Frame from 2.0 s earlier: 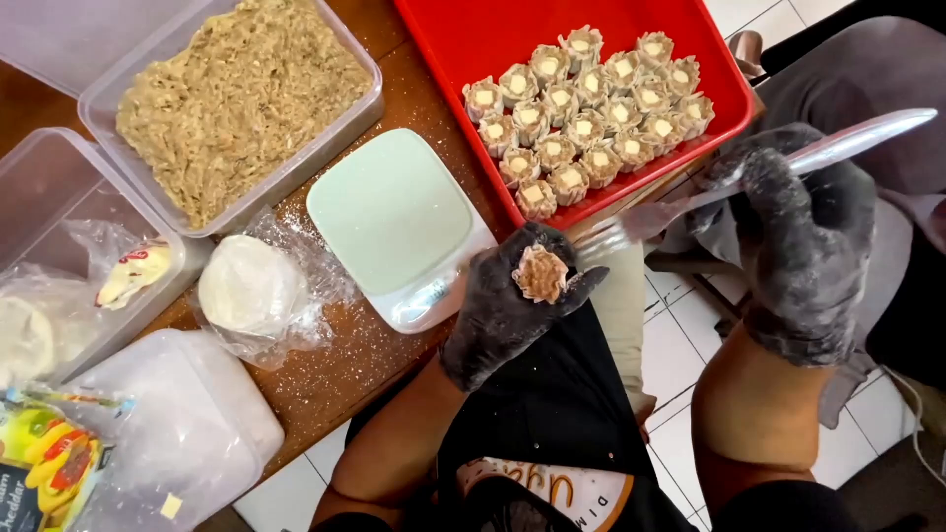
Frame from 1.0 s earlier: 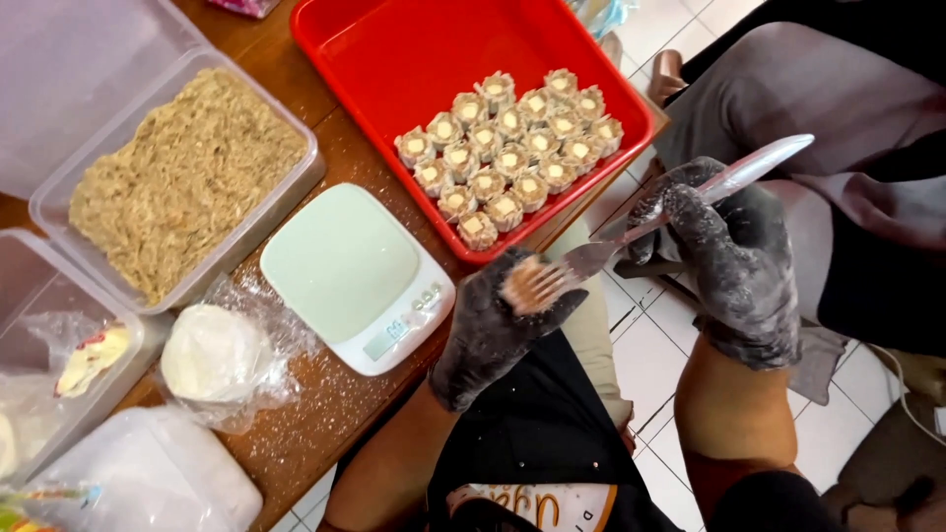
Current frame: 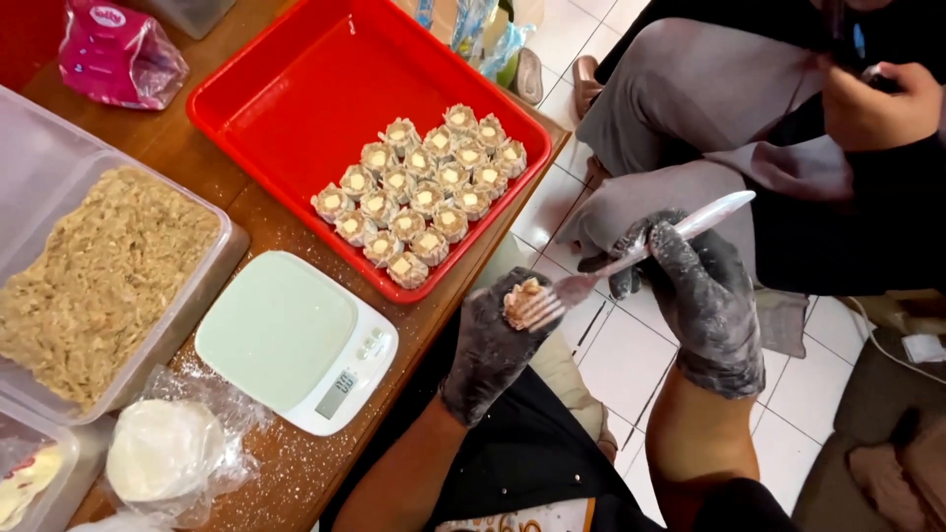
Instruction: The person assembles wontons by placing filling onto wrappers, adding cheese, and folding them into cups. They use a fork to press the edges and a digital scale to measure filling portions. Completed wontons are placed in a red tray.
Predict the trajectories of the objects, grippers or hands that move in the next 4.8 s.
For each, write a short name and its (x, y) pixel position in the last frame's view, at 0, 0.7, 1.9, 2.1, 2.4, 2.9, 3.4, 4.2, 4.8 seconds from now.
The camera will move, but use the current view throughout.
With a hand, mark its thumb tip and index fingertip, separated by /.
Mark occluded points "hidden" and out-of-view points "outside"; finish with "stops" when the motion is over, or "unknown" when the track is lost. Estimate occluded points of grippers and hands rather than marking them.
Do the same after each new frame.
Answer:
open cup-shaped wonton: (525, 304) (538, 299) (517, 303) (519, 290) (521, 312) (521, 315) (519, 316) (499, 317) (482, 309)
metal fork: (639, 254) (643, 216) (641, 249) (638, 249) (635, 253) (651, 239) (609, 246) (612, 232) (617, 213)
left hand: (571, 311)/(550, 295) (592, 306)/(559, 299) (567, 310)/(537, 298) (559, 305)/(540, 265) (564, 310)/(534, 328) (560, 313)/(542, 273) (557, 316)/(535, 300) (538, 321)/(519, 300) (516, 320)/(493, 296)
right hand: (662, 236)/(627, 252) (666, 198)/(618, 217) (656, 233)/(632, 253) (654, 238)/(634, 259) (634, 251)/(649, 234) (666, 214)/(646, 229) (602, 216)/(589, 247) (605, 210)/(602, 223) (623, 193)/(618, 188)

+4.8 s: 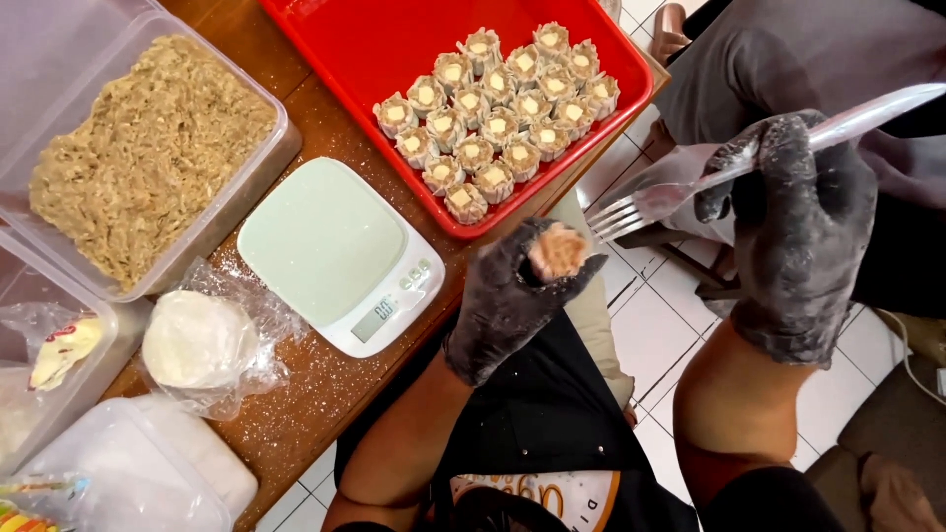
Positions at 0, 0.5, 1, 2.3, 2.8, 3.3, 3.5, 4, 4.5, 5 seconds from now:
open cup-shaped wonton: (557, 253) (504, 261) (397, 301) (213, 377) (206, 387) (233, 385) (292, 350) (413, 298) (404, 295) (411, 305)
metal fork: (746, 166) (692, 157) (491, 203) hidden hidden (181, 244) stops
mayonnaise squeeze pouch: (65, 352) (65, 352) (65, 352) (65, 352) (42, 371) (46, 239) (349, 220) (477, 236) (458, 270) (464, 243)
left hand: (595, 271)/(572, 241) (556, 256)/(518, 259) (435, 289)/(411, 281) (235, 350)/(189, 342) (226, 360)/(201, 370) (252, 353)/(234, 363) (316, 320)/(301, 331) (465, 276)/(430, 267) (473, 269)/(427, 260) (476, 276)/(428, 265)
right hand: (760, 143)/(781, 128) (702, 128)/(686, 144) (452, 182)/(446, 217) (77, 385)/outside (28, 349)/(55, 355) (20, 211)/outside (327, 234)/(320, 173) (456, 187)/(462, 177) (423, 241)/(419, 223) (438, 212)/(450, 193)

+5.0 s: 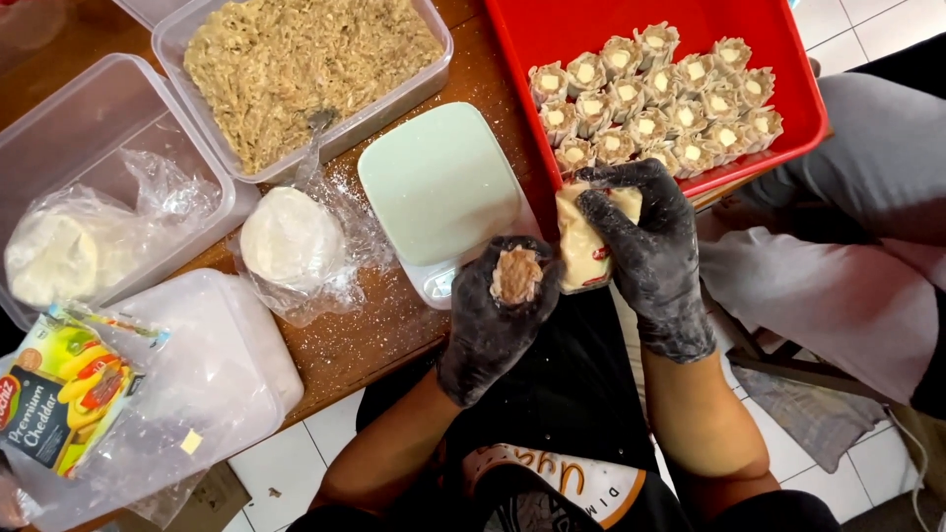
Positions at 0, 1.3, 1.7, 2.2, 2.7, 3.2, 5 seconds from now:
open cup-shaped wonton: (516, 276) (487, 279) (505, 269) (528, 271) (530, 266) (534, 272) (301, 403)
mayonnaise squeeze pouch: (590, 233) (594, 278) (598, 279) (597, 289) (594, 289) (601, 294) (122, 211)
left hand: (590, 270)/(548, 244) (546, 273)/(514, 245) (552, 264)/(525, 234) (555, 278)/(542, 249) (552, 259)/(534, 242) (551, 275)/(535, 242) (328, 385)/(309, 385)
right hand: (582, 194)/(597, 180) (540, 255)/(549, 225) (563, 240)/(560, 226) (539, 274)/(546, 244) (544, 272)/(555, 243) (532, 270)/(546, 252) (84, 260)/(29, 243)

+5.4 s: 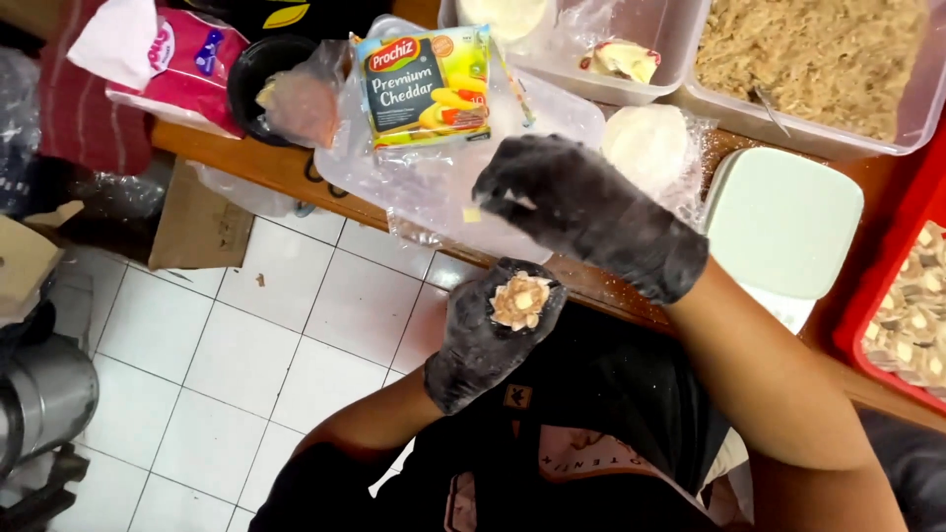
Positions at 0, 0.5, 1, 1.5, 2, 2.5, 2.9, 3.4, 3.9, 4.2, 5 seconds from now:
open cup-shaped wonton: (519, 300) (495, 304) (500, 305) (519, 305) (664, 288) (742, 314) (798, 317) (834, 331) (856, 342) (860, 349) (905, 368)
left hand: (570, 292)/(552, 292) (534, 304)/(527, 285) (536, 302)/(524, 292) (555, 315)/(551, 286) (702, 304)/(685, 266) (789, 333)/(794, 291) (828, 345)/(834, 292) (855, 360)/(839, 332) (883, 366)/(873, 335) (880, 374)/(892, 333) (877, 365)/(928, 341)
right hand: (485, 202)/(481, 205) (460, 233)/(462, 211) (474, 243)/(474, 230) (483, 225)/(468, 192) (730, 294)/(729, 241) (815, 326)/(810, 278) (861, 328)/(852, 288) (930, 374)/(895, 334) outside/(908, 341) outside/(904, 366) (921, 388)/outside

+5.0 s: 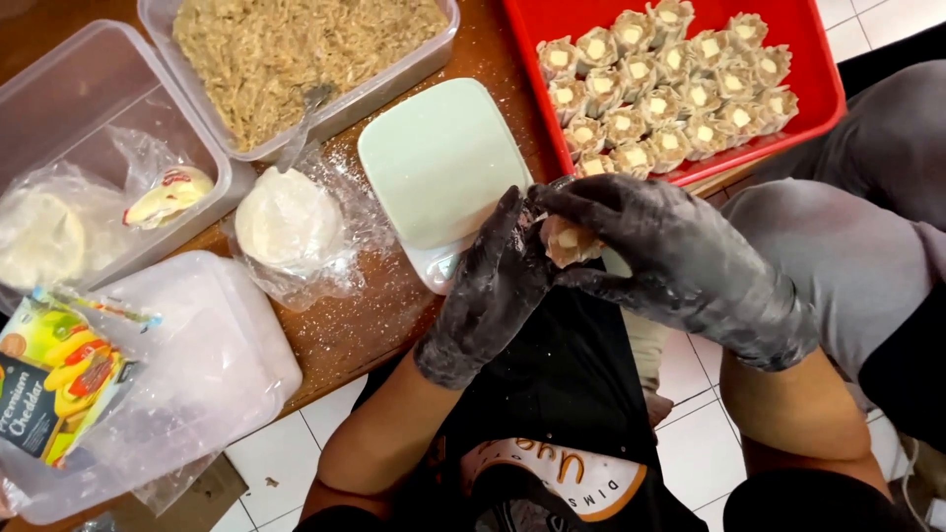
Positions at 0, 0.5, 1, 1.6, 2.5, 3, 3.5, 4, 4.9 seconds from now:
open cup-shaped wonton: (569, 239) (607, 226) (669, 155) (807, 16) outside outside (707, 14) stops
left hand: (567, 242)/(562, 203) (601, 239)/(602, 197) (598, 168)/(637, 140) (661, 112)/(692, 79) (607, 93)/(628, 57) (596, 80)/(632, 55) (630, 80)/(677, 65) (605, 183)/(650, 164) (457, 298)/(464, 277)
right hand: (561, 272)/(538, 200) (627, 238)/(601, 192) (681, 173)/(656, 119) (817, 17)/outside outside/(686, 10) outside (773, 184)/(821, 108) (696, 326)/(721, 270) (560, 335)/(547, 316)

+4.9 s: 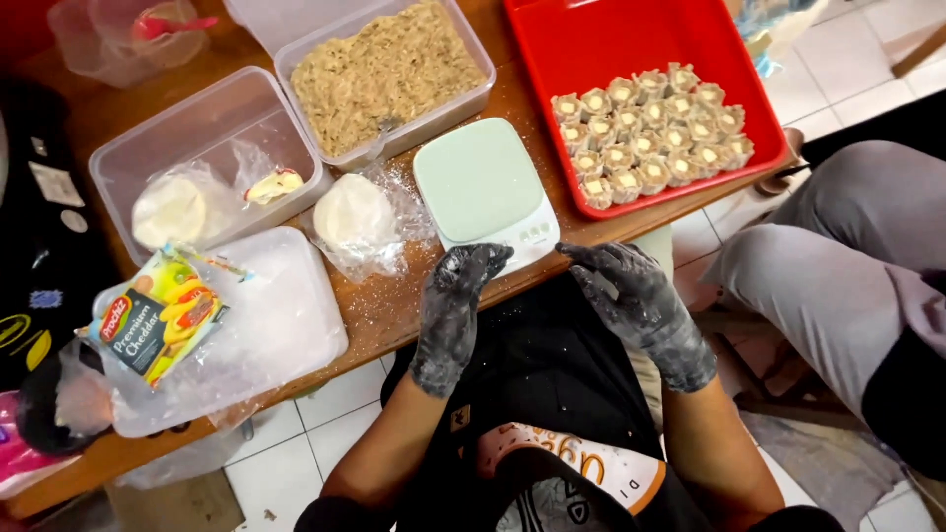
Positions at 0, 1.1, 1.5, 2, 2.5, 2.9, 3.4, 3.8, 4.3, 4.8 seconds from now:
thin bunch of round wonton wrappers: hidden hidden (334, 210) (334, 210) (334, 210) (334, 210) (338, 207) (335, 211) (438, 204) (492, 195)
left hand: (492, 252)/(497, 240) (399, 259)/(410, 258) (366, 281)/(361, 272) (356, 281)/(348, 259) (334, 265)/(329, 242) (338, 269)/(330, 241) (332, 274)/(311, 250) (371, 283)/(356, 255) (466, 236)/(444, 221) (502, 225)/(485, 212)
right hand: (570, 269)/(560, 255) (474, 249)/(465, 239) (414, 254)/(407, 248) (368, 234)/(336, 203) (384, 242)/(383, 240) (360, 246)/(356, 236) (363, 236)/(374, 233) (367, 236)/(375, 234) (464, 219)/(458, 215) (512, 212)/(519, 192)

